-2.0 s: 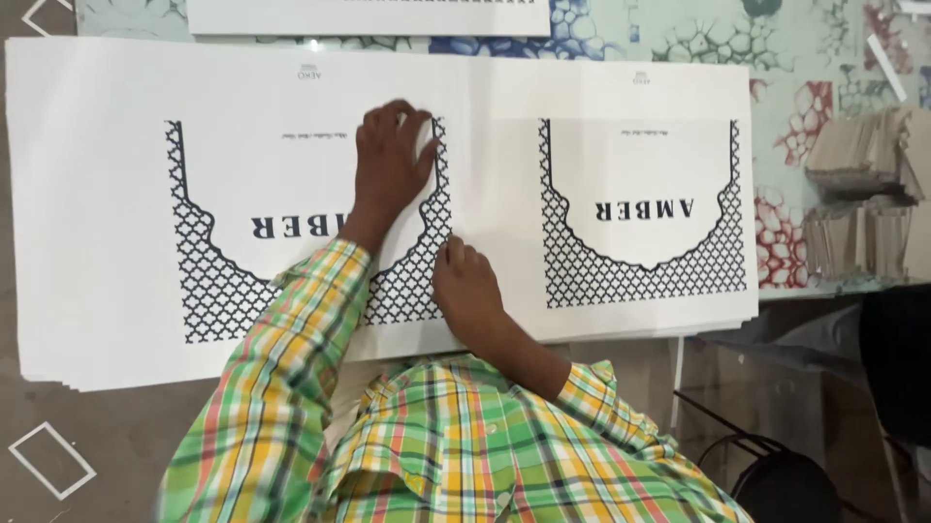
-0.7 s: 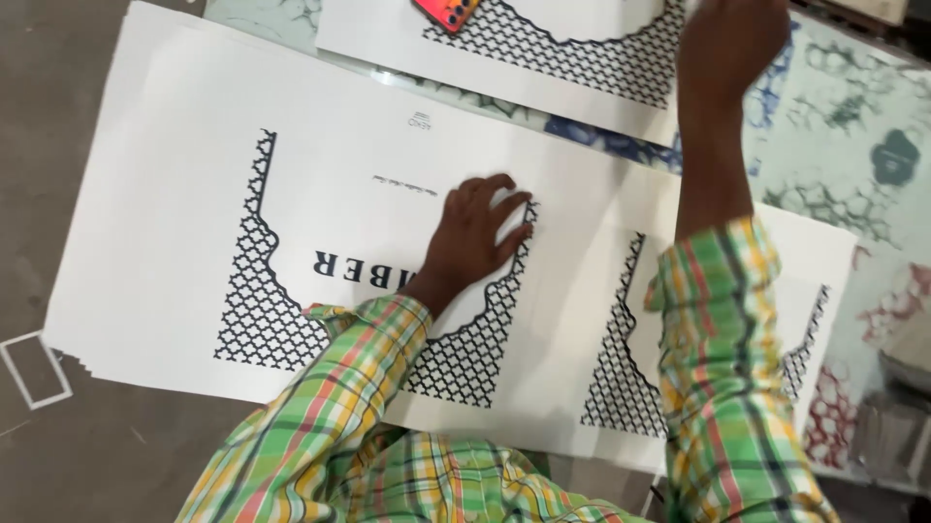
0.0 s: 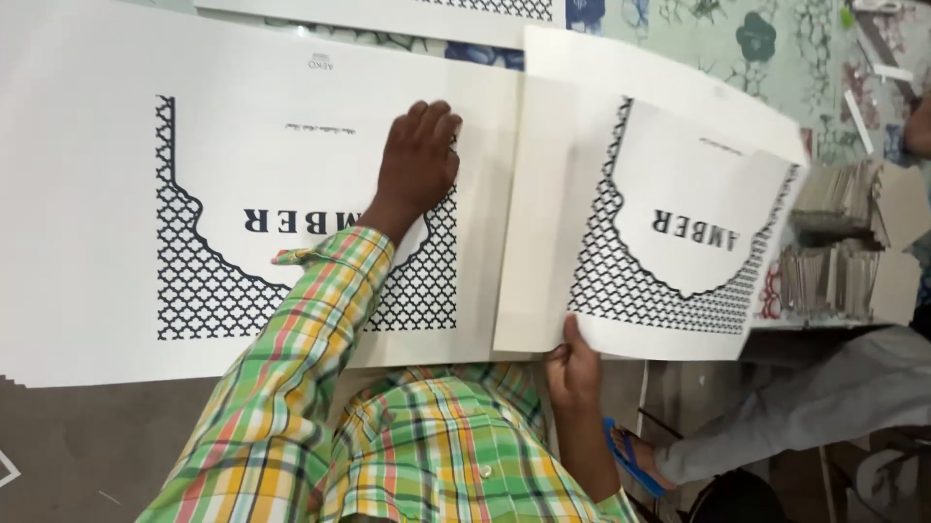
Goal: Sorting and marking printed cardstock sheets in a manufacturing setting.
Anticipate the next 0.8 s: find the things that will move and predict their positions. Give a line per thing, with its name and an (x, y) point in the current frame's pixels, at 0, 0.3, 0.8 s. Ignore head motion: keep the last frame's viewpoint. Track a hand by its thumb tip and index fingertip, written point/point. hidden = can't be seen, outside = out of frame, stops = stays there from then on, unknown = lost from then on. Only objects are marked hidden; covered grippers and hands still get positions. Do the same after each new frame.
white AMBER printed cardstock sheet: (662, 200) (622, 216) (610, 218)
right hand: (574, 319)/(576, 310) (557, 336)/(558, 324) (550, 338)/(548, 328)

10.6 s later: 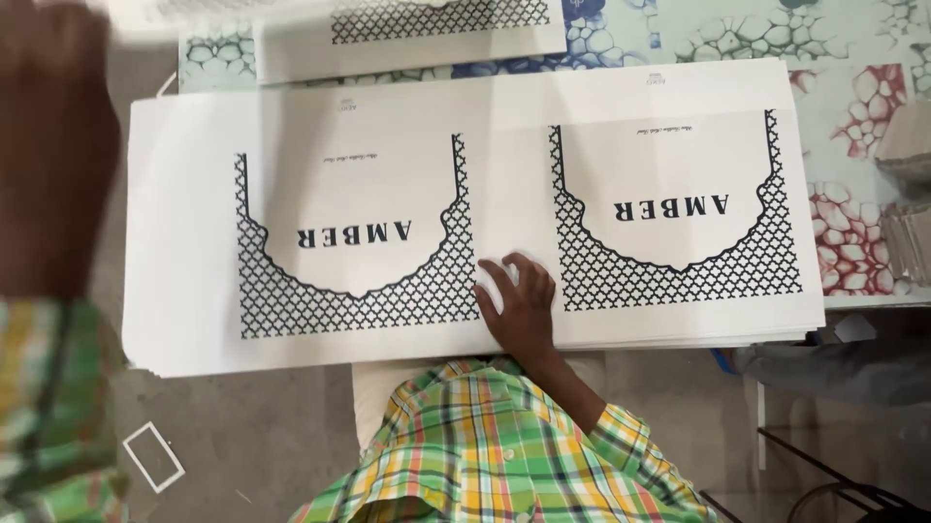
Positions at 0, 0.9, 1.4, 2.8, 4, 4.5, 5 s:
right hand: (478, 291)/(483, 264) (490, 258)/(497, 223) (484, 264)/(495, 230) (469, 334)/(446, 303) (462, 279)/(457, 256) stops

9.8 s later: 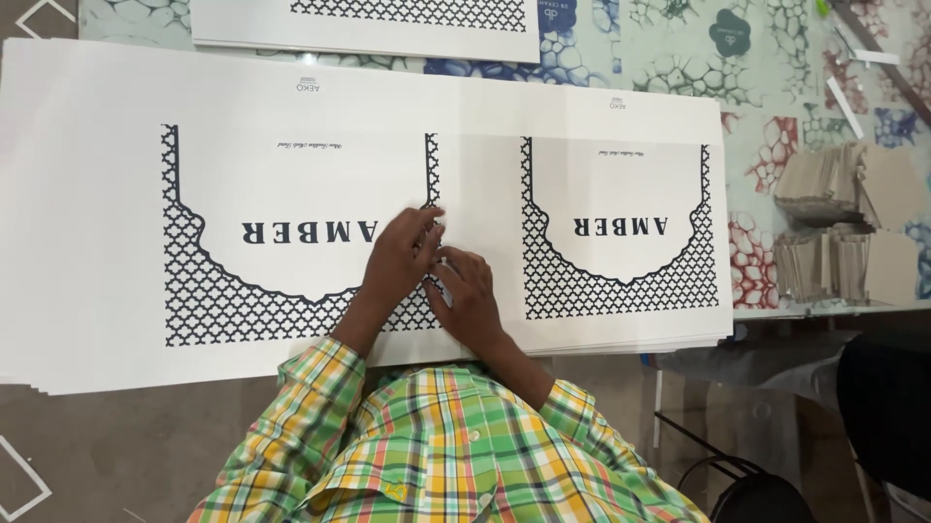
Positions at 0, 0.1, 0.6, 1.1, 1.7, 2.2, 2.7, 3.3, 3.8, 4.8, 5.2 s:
white AMBER printed cardstock sheet: (365, 25) (365, 25) (365, 25) (365, 25) (365, 25) (365, 25) (482, 45) (701, 84) (637, 193) (585, 216) (576, 213)
left hand: (439, 227)/(439, 212) (436, 227)/(437, 217) (435, 247)/(415, 254) (431, 225)/(413, 243) (451, 223)/(427, 190) (445, 213)/(417, 175) (443, 212)/(415, 175) (443, 220)/(429, 186) (437, 224)/(425, 194) (431, 177)/(432, 143) (433, 179)/(439, 150)
right hand: (427, 286)/(426, 265) (431, 284)/(429, 266) (451, 288)/(457, 285) (455, 290)/(459, 290) (483, 196)/(483, 197) unknown

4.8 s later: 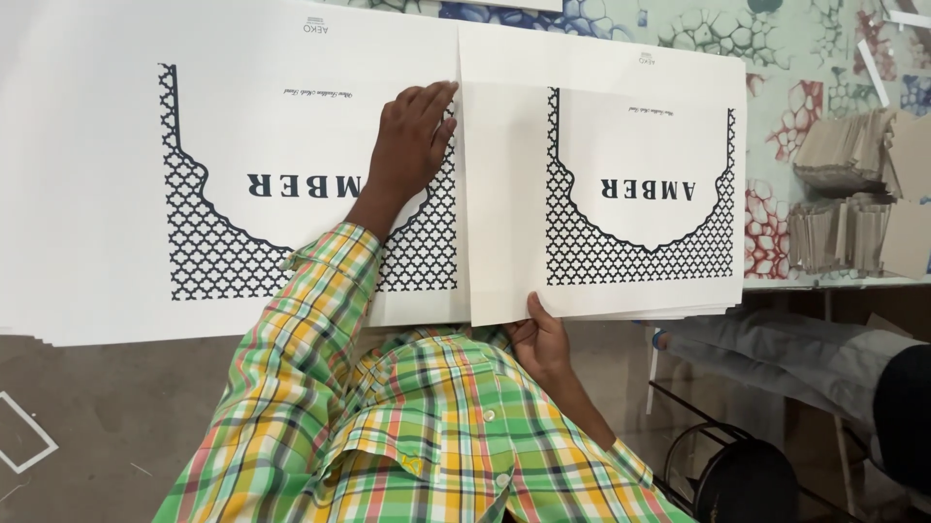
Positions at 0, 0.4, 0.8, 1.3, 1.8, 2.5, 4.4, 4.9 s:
left hand: (452, 124)/(454, 86) (454, 127)/(461, 94) (455, 128)/(459, 97) (455, 129)/(460, 97) (457, 132)/(462, 98) (453, 129)/(461, 98) (451, 130)/(447, 121) unknown
right hand: (536, 294)/(521, 287) (534, 292)/(517, 285) (534, 293)/(521, 286) (532, 296)/(519, 288) (536, 305)/(518, 314) (524, 307)/(514, 326) (462, 305)/(467, 261) (463, 306)/(467, 261)

